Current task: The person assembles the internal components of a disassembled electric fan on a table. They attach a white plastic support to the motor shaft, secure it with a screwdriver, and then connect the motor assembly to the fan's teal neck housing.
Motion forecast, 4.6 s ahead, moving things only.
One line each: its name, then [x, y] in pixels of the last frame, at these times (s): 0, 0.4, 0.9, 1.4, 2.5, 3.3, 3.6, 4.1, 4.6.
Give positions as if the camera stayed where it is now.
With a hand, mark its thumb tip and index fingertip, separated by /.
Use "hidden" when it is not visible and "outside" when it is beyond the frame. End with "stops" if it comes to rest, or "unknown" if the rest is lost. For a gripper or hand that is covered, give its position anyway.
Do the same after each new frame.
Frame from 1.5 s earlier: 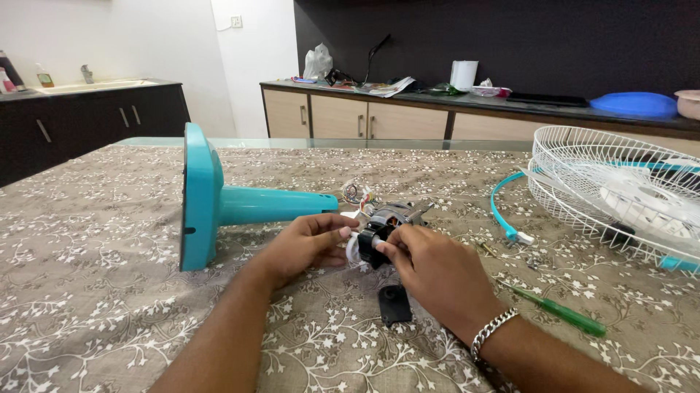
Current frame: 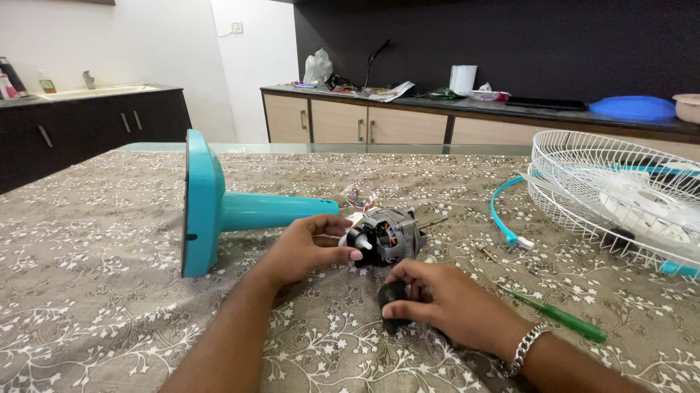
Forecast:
black plastic gearbox cover: [393, 302] [395, 248] [376, 251] [367, 250] [363, 238] stops
small metal screw: hidden hidden hidden hidden hidden hidden hidden [530, 250] [523, 219]
left hand: [357, 258]/[351, 226] [357, 224]/[351, 215] [369, 257]/[373, 239] [363, 257]/[369, 234] [375, 248]/[371, 222] [369, 253]/[354, 226] [369, 251]/[354, 225] [368, 252]/[353, 227] [370, 248]/[359, 221]
right hand: [383, 313]/[394, 292] [407, 257]/[399, 242] [391, 261]/[388, 236] [379, 276]/[376, 264] [532, 243]/[535, 242] [525, 268]/[526, 268] [543, 201]/[536, 209] [530, 247]/[532, 255] [530, 221]/[529, 223]

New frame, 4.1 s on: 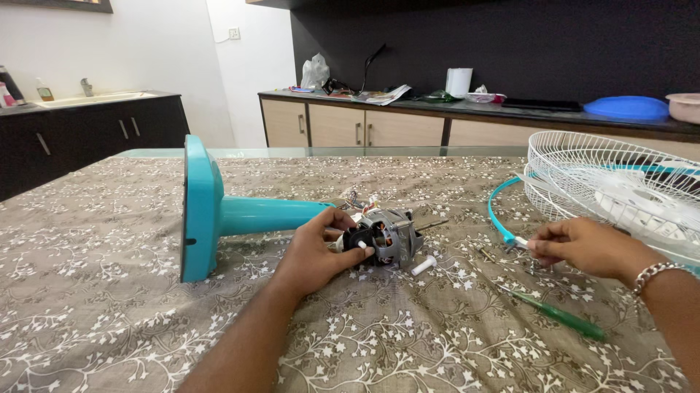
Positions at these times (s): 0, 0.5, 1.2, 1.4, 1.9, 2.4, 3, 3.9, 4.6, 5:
green screwdriver: [556, 313] [556, 313] [556, 313] [556, 313] [556, 313] [556, 313] [556, 313] [506, 275] [392, 279] [403, 285]
small metal screw: [529, 250] [522, 219] [450, 241] [423, 250] [363, 269] [360, 273] hidden hidden hidden hidden
left hand: [367, 254]/[352, 229] [369, 251]/[358, 223] [357, 256]/[359, 228] [354, 257]/[359, 228] [359, 259]/[361, 230] [358, 259]/[360, 232] [358, 256]/[361, 229] [365, 265]/[366, 232] [360, 252]/[351, 232] [360, 253]/[352, 234]
right hand: [529, 247]/[531, 254] [529, 221]/[528, 223] [370, 278]/[368, 280] [373, 272]/[368, 271] [372, 275]/[367, 272] [364, 272]/[381, 268] [433, 240]/[454, 249] [484, 240]/[483, 259] [390, 284]/[396, 284] [386, 286]/[394, 275]

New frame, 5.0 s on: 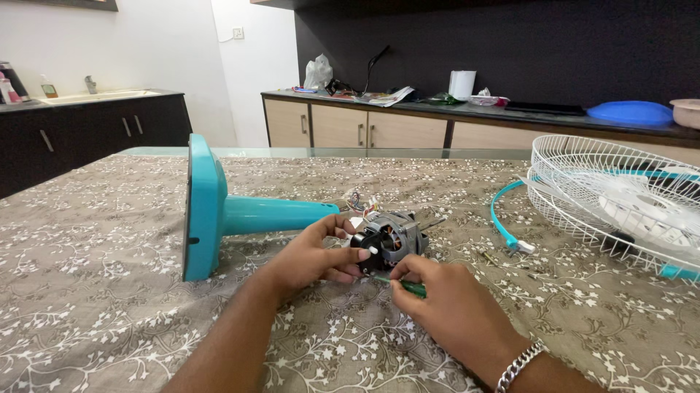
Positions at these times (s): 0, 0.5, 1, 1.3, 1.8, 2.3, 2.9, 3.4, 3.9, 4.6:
grey metal fan motor: [393, 237] [392, 235] [389, 239] [388, 230] [387, 223] stops
black plastic gearbox cover: [371, 251] [370, 250] [369, 249] [370, 238] [367, 231] [368, 232] [368, 231] [366, 231] [364, 232] [365, 242]
small white gear with shaft: [373, 250] [372, 249] [371, 239] [371, 233] [370, 223] [371, 223] [369, 222] [367, 222] [365, 224] [370, 237]
green screwdriver: [410, 286] [417, 268] [408, 221] [417, 232] [412, 235] [413, 238] [411, 241] [410, 241] [406, 248] [390, 261]
left hand: [364, 254]/[355, 235] [363, 253]/[357, 234] [366, 238]/[361, 236] [363, 225]/[361, 229] [359, 213]/[360, 222] [361, 212]/[361, 224] [359, 211]/[361, 221] [357, 212]/[360, 221] [355, 211]/[358, 219] [363, 223]/[362, 225]
right hand: [390, 287]/[397, 277] [393, 278]/[394, 272] [411, 218]/[405, 205] [410, 242]/[414, 226] [400, 239]/[408, 223] [400, 240]/[412, 229] [398, 243]/[413, 234] [397, 245]/[412, 235] [391, 254]/[404, 238] [390, 268]/[384, 246]

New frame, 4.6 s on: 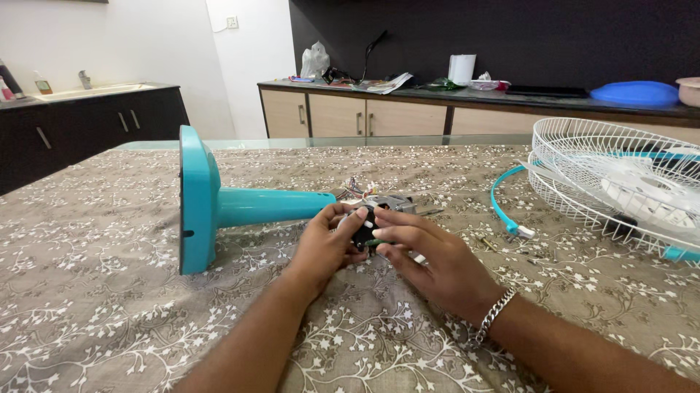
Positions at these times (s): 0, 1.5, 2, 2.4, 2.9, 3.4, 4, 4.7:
grey metal fan motor: [383, 213] [383, 224] [384, 210] [383, 192] [371, 186] [371, 188] stops
black plastic gearbox cover: [364, 229] [364, 236] [356, 220] [364, 214] stops
small white gear with shaft: [369, 224] hidden [354, 211] [355, 204] [348, 209] [349, 211] [357, 212] [355, 211]
green screwdriver: [384, 243] hidden [464, 173] [443, 208] [415, 181] [412, 200] [401, 226] [410, 207]
left hand: [362, 210]/[361, 212] [368, 216]/[357, 223] [350, 195]/[361, 212] [345, 190]/[366, 207] [335, 200]/[360, 203] stops
right hand: [389, 254]/[383, 232] [417, 219]/[417, 223] [460, 188]/[448, 173] [410, 210]/[401, 203] [393, 193]/[421, 145] [390, 218]/[419, 157] [385, 243]/[390, 201] [389, 226]/[404, 178]

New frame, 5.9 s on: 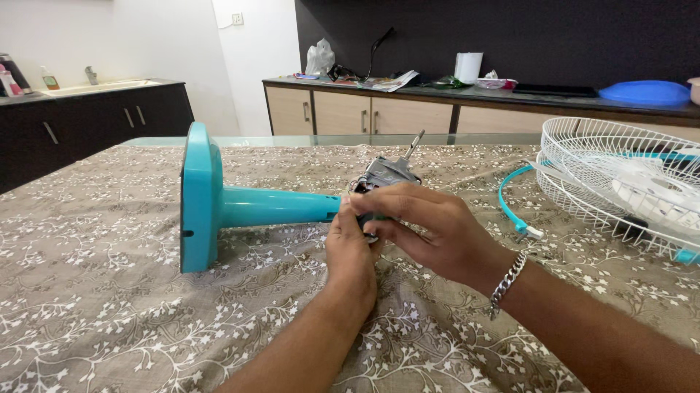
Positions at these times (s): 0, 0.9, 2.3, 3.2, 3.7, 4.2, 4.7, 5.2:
grey metal fan motor: [384, 181] [388, 183] [416, 227] [408, 235] [407, 233] [412, 232] [413, 217] [419, 222]
black plastic gearbox cover: [366, 222] [370, 224] [393, 240] [380, 241] [380, 237] [388, 241] [409, 227] [421, 235]
small white gear with shaft: hidden hidden [393, 233] [379, 237] [380, 236] [389, 242] [414, 228] [426, 234]
white plastic oscillation knob: [428, 258] [428, 258] [428, 258] [428, 258] [428, 258] [439, 300] [456, 230] [453, 205]
green screwdriver: hidden [384, 214] [543, 252] [556, 275] [555, 272] stops
left hand: [343, 202]/[364, 205] [349, 198]/[370, 206] [391, 212]/[394, 221] [377, 208]/[377, 211] [388, 249]/[373, 219] [389, 252]/[372, 211] [414, 241]/[379, 222] [397, 237]/[389, 232]
right hand: [374, 235]/[356, 199] [383, 227]/[368, 197] [504, 208]/[498, 196] [513, 245]/[516, 240] [498, 241]/[503, 242] [443, 321]/[437, 292] [454, 242]/[449, 240] [463, 205]/[455, 202]

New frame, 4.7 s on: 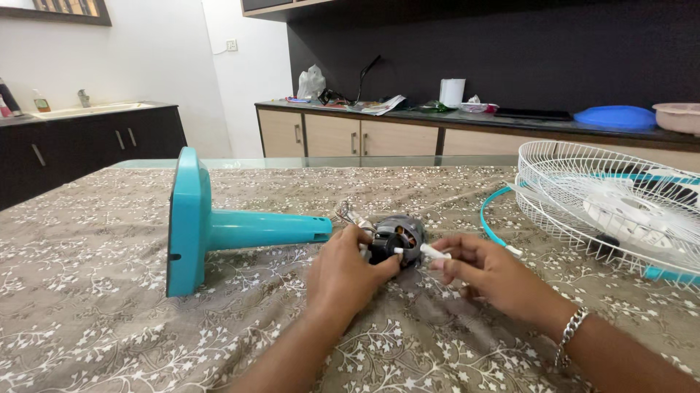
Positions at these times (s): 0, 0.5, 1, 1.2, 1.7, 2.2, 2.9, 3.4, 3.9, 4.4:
white plastic oscillation knob: [434, 253] [430, 230] [421, 253] [422, 254] [412, 257] stops
left hand: [399, 263]/[365, 245] [382, 260]/[375, 255] [381, 262]/[378, 257] [373, 258]/[372, 254] [368, 251]/[368, 250] stops
right hand: [437, 264]/[433, 261] [444, 227]/[437, 225] [435, 253]/[430, 245] [429, 261]/[424, 247] [419, 272]/[416, 256] [419, 267]/[423, 266] [413, 269]/[416, 256] [411, 272]/[405, 254] [419, 270]/[420, 260] [416, 269]/[411, 250]

